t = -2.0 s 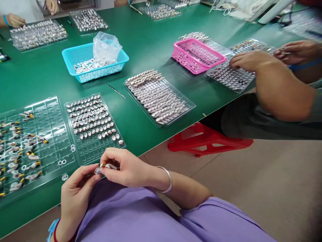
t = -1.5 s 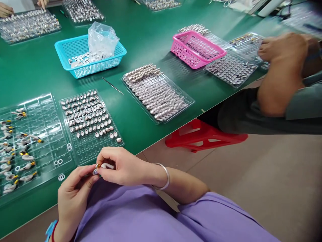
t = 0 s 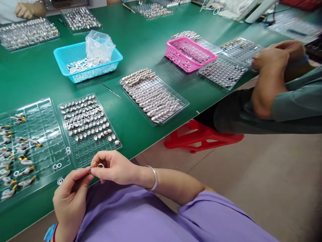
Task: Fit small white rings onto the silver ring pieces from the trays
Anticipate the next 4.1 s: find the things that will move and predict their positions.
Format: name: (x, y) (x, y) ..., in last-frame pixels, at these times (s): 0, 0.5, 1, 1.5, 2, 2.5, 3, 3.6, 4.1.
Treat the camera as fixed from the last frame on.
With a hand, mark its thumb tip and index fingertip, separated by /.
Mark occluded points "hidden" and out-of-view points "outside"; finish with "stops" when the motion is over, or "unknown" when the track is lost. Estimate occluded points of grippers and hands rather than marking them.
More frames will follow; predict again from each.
white earbud body with yellow tab: (99, 165) (92, 165) (90, 162) (91, 168) (100, 174) (100, 178) (100, 181) (94, 178) (94, 177)
left hand: (90, 176)/(90, 172) (82, 165)/(77, 158) (90, 168)/(90, 164) (90, 175)/(95, 172) (91, 178)/(88, 179) (91, 180)/(92, 180) (94, 183)/(93, 172) (93, 182)/(92, 172) (94, 183)/(93, 175)
right hand: (88, 176)/(93, 169) (93, 173)/(90, 164) (91, 173)/(91, 165) (93, 182)/(89, 167) (94, 183)/(98, 171) (95, 182)/(97, 174) (94, 176)/(91, 178) (99, 180)/(96, 179) (101, 179)/(96, 180)

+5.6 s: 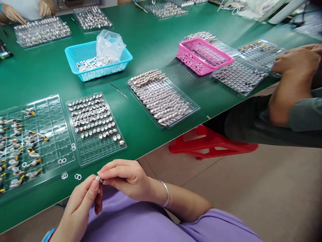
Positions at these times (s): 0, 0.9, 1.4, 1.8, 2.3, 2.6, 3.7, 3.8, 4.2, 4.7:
white earbud body with yellow tab: (99, 179) (100, 182) (101, 181) (99, 181) (100, 181) (100, 182) (101, 183) (101, 183) (101, 184) (101, 186)
left hand: (97, 182)/(101, 198) (97, 185)/(98, 205) (98, 184)/(99, 206) (98, 183)/(100, 204) (99, 184)/(100, 205) (100, 184)/(100, 205) (101, 186)/(100, 207) (101, 186)/(100, 207) (101, 187)/(102, 207) (102, 188)/(102, 211)
right hand: (105, 182)/(100, 181) (106, 184)/(100, 183) (105, 183)/(99, 184) (104, 183)/(99, 184) (105, 182)/(99, 184) (105, 183)/(100, 185) (108, 185)/(102, 188) (108, 184)/(102, 188) (106, 185)/(103, 189) (106, 185)/(104, 191)

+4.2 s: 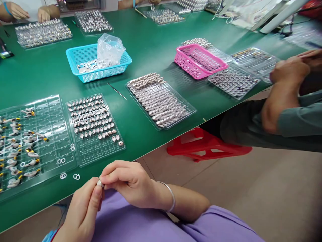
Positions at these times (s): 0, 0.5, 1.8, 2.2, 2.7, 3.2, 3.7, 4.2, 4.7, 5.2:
white earbud body with yellow tab: (100, 184) (101, 186) (108, 196) (107, 193) (99, 183) (100, 183) (100, 183) (99, 185) stops
left hand: (100, 186)/(101, 206) (101, 187)/(101, 210) (109, 193)/(110, 215) (110, 187)/(113, 207) (100, 178)/(106, 195) (100, 179)/(105, 197) (99, 182)/(105, 199) (98, 185)/(103, 203) (100, 186)/(102, 208) (100, 187)/(104, 207)
right hand: (106, 184)/(102, 187) (106, 184)/(104, 190) (112, 190)/(111, 195) (109, 192)/(110, 190) (101, 185)/(99, 179) (103, 185)/(100, 177) (101, 185)/(99, 183) (101, 188)/(99, 185) (102, 187)/(100, 189) (102, 182)/(101, 191)

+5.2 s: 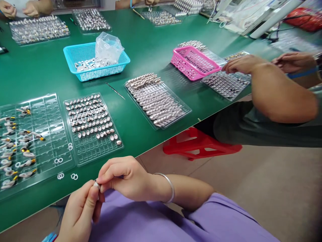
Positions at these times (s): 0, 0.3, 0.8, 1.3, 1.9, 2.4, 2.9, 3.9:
white earbud body with yellow tab: (97, 186) (97, 187) (95, 187) (96, 187) (96, 188) (95, 187) (96, 187) (109, 197)
left hand: (98, 187)/(103, 206) (96, 189)/(99, 209) (94, 188)/(99, 207) (96, 189)/(100, 210) (96, 189)/(99, 211) (95, 188)/(100, 208) (96, 189)/(98, 210) (113, 191)/(113, 214)
right hand: (101, 181)/(100, 191) (102, 181)/(99, 192) (101, 187)/(97, 191) (101, 186)/(96, 191) (102, 188)/(98, 193) (101, 188)/(96, 190) (102, 186)/(98, 190) (110, 203)/(110, 196)

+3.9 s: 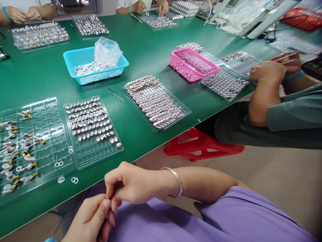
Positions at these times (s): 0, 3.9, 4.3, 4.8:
white earbud body with yellow tab: hidden (5, 122) (74, 158) (80, 157)
left hand: (113, 194)/(113, 219) (13, 113)/(8, 105) (72, 158)/(73, 155) unknown
right hand: (110, 207)/(111, 200) (101, 168)/(98, 168) (80, 163)/(69, 160) (81, 156)/(79, 153)

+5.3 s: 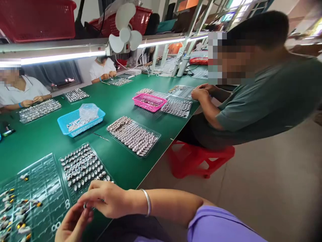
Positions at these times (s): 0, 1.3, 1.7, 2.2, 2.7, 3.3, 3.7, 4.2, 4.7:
white earbud body with yellow tab: (87, 205) (102, 200) (101, 200) (103, 202) (105, 201) (119, 184) (116, 189) (109, 212) (107, 215)
small white ring: hidden (92, 207) (94, 205) (96, 209) (98, 215) (113, 191) (108, 195) (102, 220) hidden
small silver-rimmed round cap: hidden (97, 183) (97, 183) (97, 183) (97, 183) (96, 181) (101, 195) (101, 219) (100, 220)
left hand: (87, 209)/(84, 201) (93, 214)/(94, 211) (92, 212)/(94, 213) (95, 216)/(97, 219) (97, 218)/(98, 223) (94, 183)/(96, 181) (100, 194)/(99, 193) (104, 228)/(100, 219) (103, 228)/(100, 220)
right hand: (86, 204)/(78, 201) (95, 204)/(100, 206) (97, 203)/(100, 206) (99, 208)/(102, 209) (98, 213)/(101, 212) (113, 190)/(118, 192) (110, 197)/(113, 197) (104, 219)/(107, 219) (103, 221)/(106, 222)

